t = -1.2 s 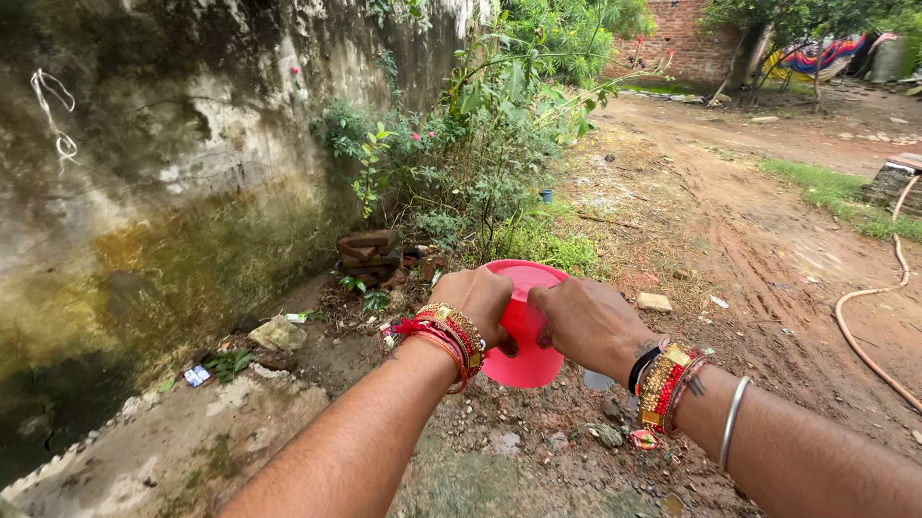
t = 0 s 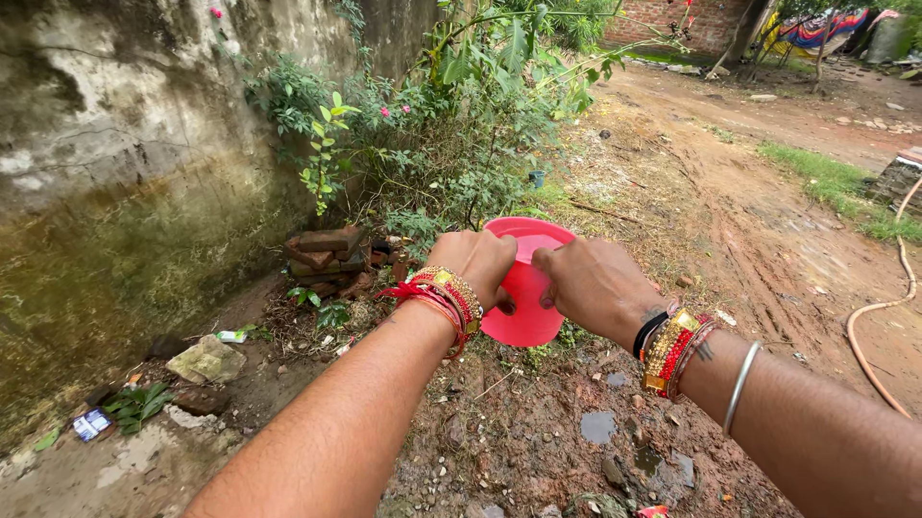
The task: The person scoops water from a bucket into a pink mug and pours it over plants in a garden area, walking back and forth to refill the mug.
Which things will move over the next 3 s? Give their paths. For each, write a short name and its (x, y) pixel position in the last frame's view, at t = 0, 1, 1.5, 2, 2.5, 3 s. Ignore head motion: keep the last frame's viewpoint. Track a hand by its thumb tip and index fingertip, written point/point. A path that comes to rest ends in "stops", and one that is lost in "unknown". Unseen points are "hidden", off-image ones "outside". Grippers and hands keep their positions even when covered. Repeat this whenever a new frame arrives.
pink plastic mug: (524, 282) (512, 181) (519, 150) (511, 124) (502, 109) (496, 111)
left hand: (509, 312)/(494, 262) (500, 200)/(498, 168) (510, 168)/(504, 144) (501, 139)/(498, 119) (494, 119)/(492, 101) (489, 120)/(483, 107)
right hand: (546, 294)/(551, 274) (529, 185)/(533, 177) (532, 150)/(533, 145) (522, 124)/(525, 123) (512, 105)/(513, 104) (505, 107)/(507, 108)

